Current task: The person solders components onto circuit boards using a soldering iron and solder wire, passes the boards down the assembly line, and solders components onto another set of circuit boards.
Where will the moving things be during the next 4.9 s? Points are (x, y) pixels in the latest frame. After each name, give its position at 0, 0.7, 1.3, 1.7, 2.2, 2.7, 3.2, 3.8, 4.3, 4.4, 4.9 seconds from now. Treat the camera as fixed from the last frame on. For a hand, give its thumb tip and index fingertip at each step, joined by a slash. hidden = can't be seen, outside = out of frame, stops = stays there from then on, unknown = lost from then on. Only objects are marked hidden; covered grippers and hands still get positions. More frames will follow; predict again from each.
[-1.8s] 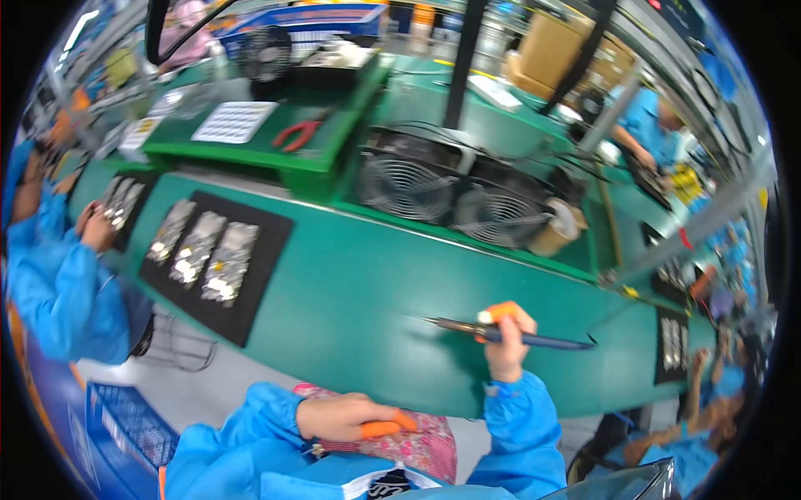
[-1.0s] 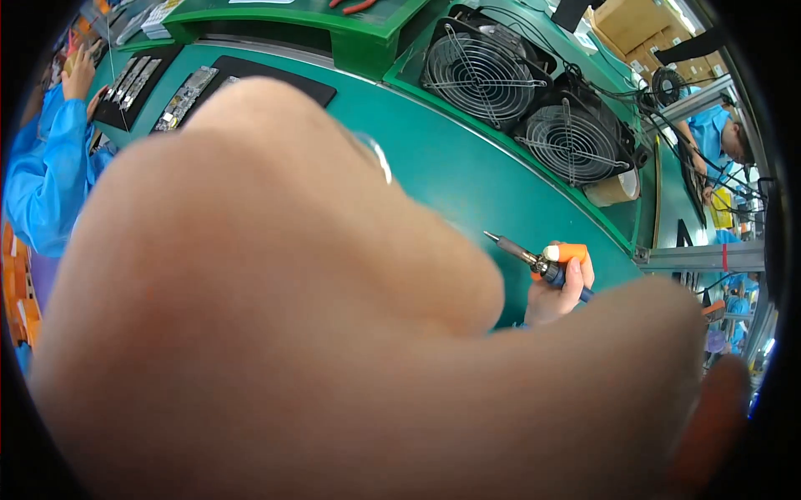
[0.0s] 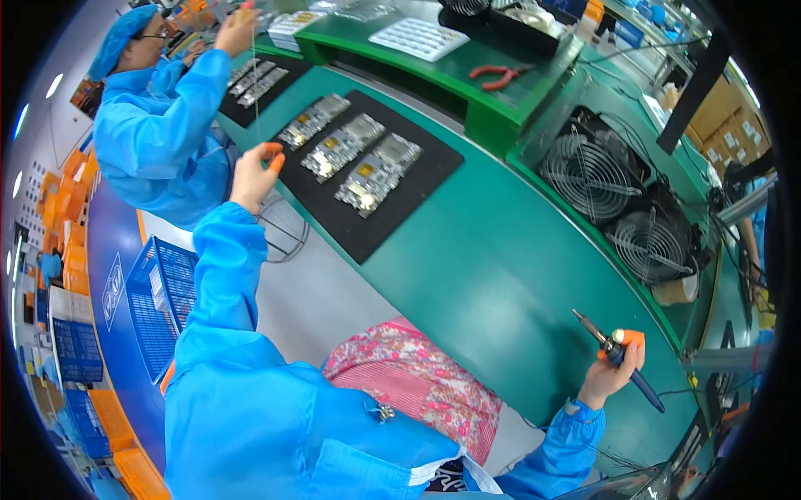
blue-handled soldering iron: (617, 355) (610, 367) (570, 341) (527, 315) (491, 277) (455, 274) (481, 284) (479, 283) (476, 281) (470, 283) (442, 273)
thin solder wire: hidden hidden hidden hidden (372, 203) (368, 228) (385, 251) (385, 253) (379, 245) (372, 232) (374, 231)
notched black mat with three circuit boards: (357, 162) (393, 187) (459, 240) (457, 251) (476, 271) stops
left hand: (281, 159)/(277, 148) (306, 194)/(291, 162) (346, 222)/(338, 180) (342, 233)/(337, 188) (358, 195)/(369, 192) (355, 231)/(354, 213) (361, 249)/(365, 242) (363, 252)/(360, 246) (360, 247)/(358, 231) (355, 240)/(356, 220) (359, 237)/(361, 220)
right hand: (636, 344)/(621, 338) (626, 352)/(611, 348) (580, 316)/(562, 313) (533, 279)/(517, 278) (495, 251)/(488, 249) (464, 255)/(463, 251) (495, 265)/(490, 262) (493, 264)/(487, 261) (491, 266)/(487, 261) (483, 265)/(480, 261) (444, 256)/(448, 254)

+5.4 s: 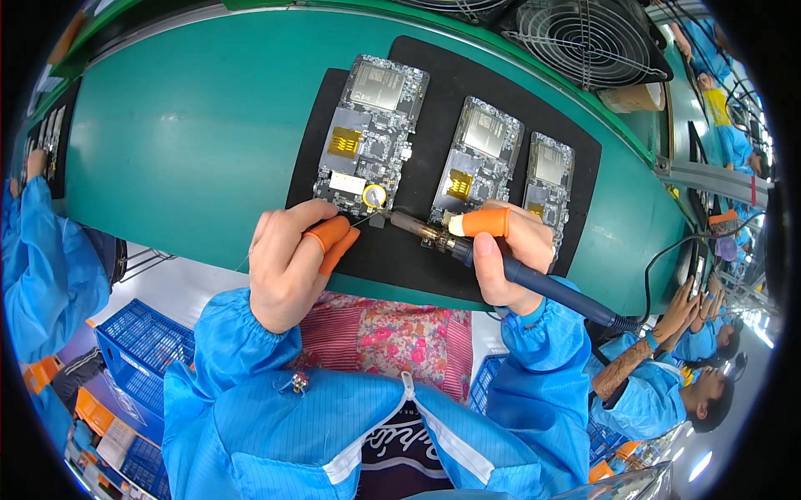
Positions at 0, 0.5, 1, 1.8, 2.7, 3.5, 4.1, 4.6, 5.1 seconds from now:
blue-handled soldering iron: (482, 256) (479, 256) (504, 273) (474, 266) (480, 269) (535, 280) (583, 273) (585, 278) (571, 291)
thin solder wire: (355, 224) (371, 216) (334, 221) (345, 223) (361, 218) (387, 230) (444, 245) (480, 259) (469, 262)
left hand: (342, 238)/(336, 223) (353, 232)/(349, 220) (299, 230)/(300, 211) (331, 232)/(324, 222) (338, 229)/(339, 218) (370, 244)/(360, 207) (423, 252)/(427, 247) (451, 271)/(456, 265) (446, 273)/(451, 268)
right hand: (472, 236)/(471, 224) (471, 234)/(470, 223) (499, 250)/(489, 230) (463, 246)/(463, 231) (471, 248)/(469, 234) (507, 251)/(506, 245) (574, 249)/(567, 248) (591, 262)/(579, 251) (570, 277)/(564, 265)

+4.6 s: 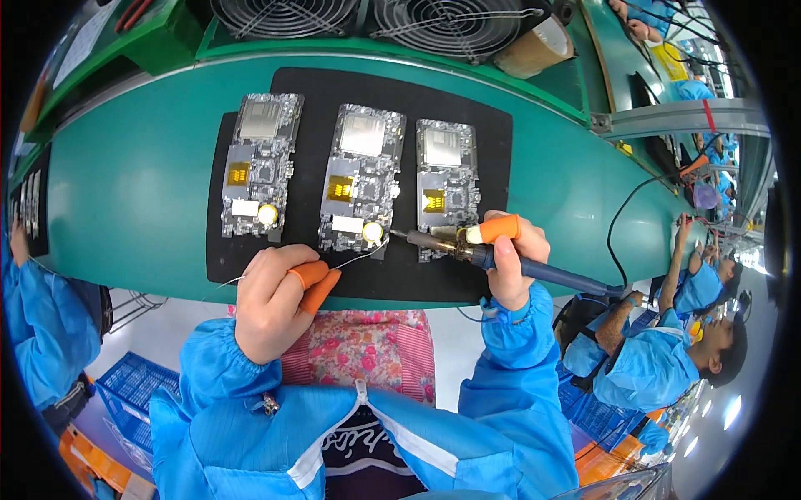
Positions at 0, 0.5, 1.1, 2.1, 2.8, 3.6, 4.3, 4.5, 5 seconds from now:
blue-handled soldering iron: (494, 259) (473, 277) (471, 275) (468, 282) (460, 280) (541, 260) (543, 269) stops
thin solder wire: (350, 260) (343, 265) (357, 259) (346, 262) (360, 254) (374, 251) (434, 263) (434, 260) (443, 255)
left hand: (326, 277)/(317, 270) (325, 280)/(316, 273) (336, 276)/(332, 266) (325, 275)/(324, 261) (338, 271)/(335, 256) (339, 261)/(355, 234) (410, 274)/(411, 260) (408, 274)/(409, 260) (414, 269)/(421, 258)
right hand: (496, 238)/(481, 228) (466, 261)/(459, 248) (464, 260)/(457, 249) (459, 266)/(456, 254) (455, 269)/(450, 256) (550, 248)/(526, 233) (546, 256)/(532, 243) (541, 255)/(528, 243) (539, 255)/(527, 243)

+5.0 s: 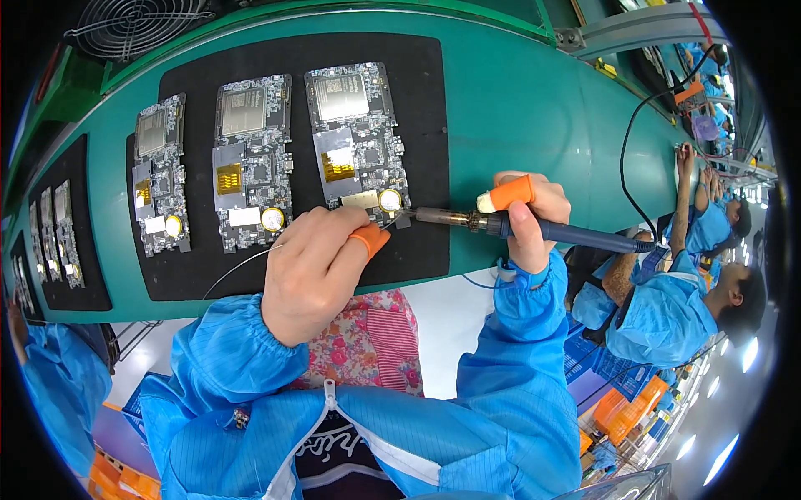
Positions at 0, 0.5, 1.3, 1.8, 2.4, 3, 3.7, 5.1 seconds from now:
blue-handled soldering iron: (513, 225) (524, 227) (509, 232) (506, 236) (535, 218) (587, 253) (616, 267) (484, 210)
thin solder wire: (387, 226) (354, 229) (376, 225) (384, 224) hidden hidden hidden (63, 324)
notched black mat with three circuit boards: (269, 162) (269, 162) (269, 162) (269, 162) (294, 163) (392, 141) (670, 155) (670, 155)
black mat with three circuit boards: (59, 231) (59, 231) (59, 231) (59, 231) (59, 231) (59, 231) (59, 231) (172, 169)
left hand: (358, 248)/(357, 237) (350, 244)/(343, 230) (347, 247)/(348, 228) (356, 244)/(360, 231) (138, 264)/(131, 248) (240, 245)/(222, 204) (448, 248)/(450, 195) (116, 293)/(97, 275)
right hand: (511, 210)/(495, 195) (524, 214)/(505, 197) (502, 216)/(490, 204) (501, 220)/(489, 209) (526, 195)/(506, 195) (595, 226)/(572, 215) (613, 243)/(623, 229) (467, 162)/(426, 167)

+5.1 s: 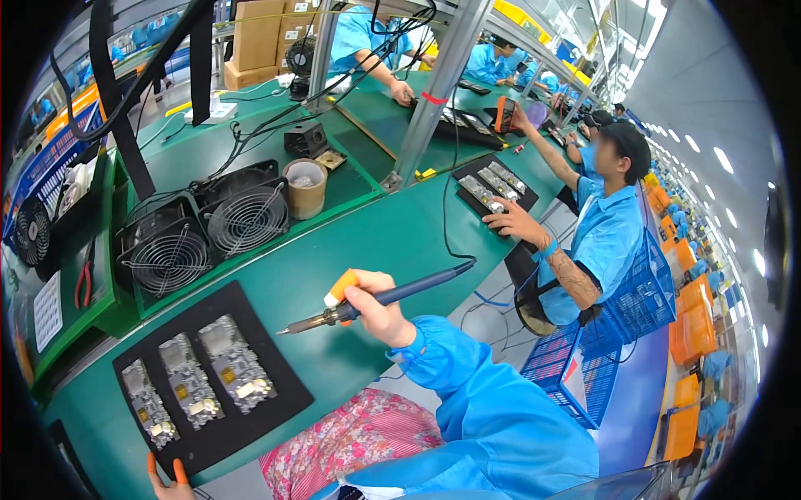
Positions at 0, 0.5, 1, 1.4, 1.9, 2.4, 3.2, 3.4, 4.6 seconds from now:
blue-handled soldering iron: (365, 302) (373, 310) (340, 333) (301, 364) (295, 371) (292, 373) (298, 363) (295, 369) (293, 379)
thin solder wire: (133, 494) (161, 475) (201, 447) (241, 417) (248, 416) (248, 410) (235, 422) (245, 418) (248, 409)
black mat with three circuit boards: (203, 377) (264, 351) stops
left hand: (183, 473)/(162, 459) (242, 441)/(212, 442) (192, 427)/(200, 415) (236, 426)/(226, 426) (251, 427)/(237, 428) (251, 420)/(240, 422) (240, 433)/(221, 424) (244, 434)/(234, 429) (249, 422)/(239, 417)
right hand: (346, 290)/(335, 301) (350, 300)/(339, 310) (324, 322)/(318, 329) (283, 359)/(285, 356) (280, 366)/(279, 364) (278, 366)/(276, 366) (283, 360)/(279, 357) (280, 363)/(277, 360) (280, 379)/(276, 374)

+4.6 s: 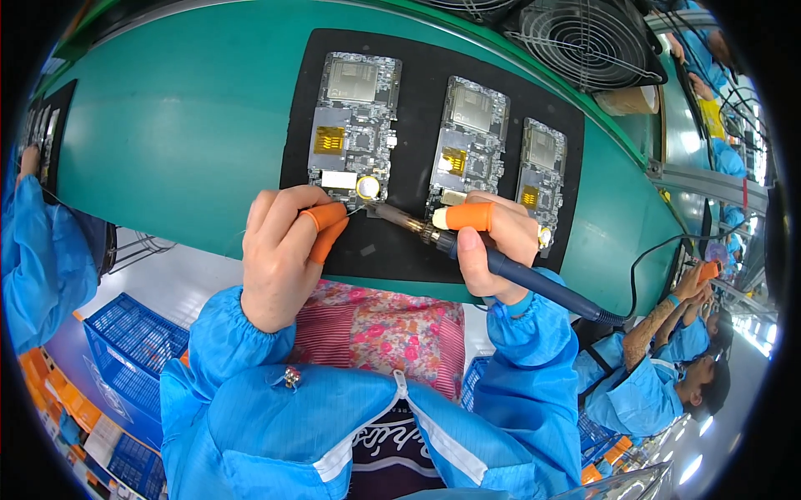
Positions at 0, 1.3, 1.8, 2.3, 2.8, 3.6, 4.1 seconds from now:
blue-handled soldering iron: (473, 251) (561, 267) (553, 264) (552, 263) (565, 265) (547, 266) (555, 270)
thin solder wire: (354, 211) (440, 231) (444, 226) (457, 222) (426, 224) (440, 226) (431, 233)
left hand: (335, 224)/(332, 212) (413, 240)/(415, 232) (418, 236)/(420, 230) (429, 235)/(432, 231) (398, 228)/(413, 207) (417, 234)/(423, 223) (418, 235)/(423, 217)
right hand: (457, 233)/(453, 218) (559, 250)/(547, 237) (549, 247)/(541, 234) (549, 247)/(540, 235) (567, 248)/(554, 232) (542, 247)/(535, 237) (556, 257)/(541, 240)

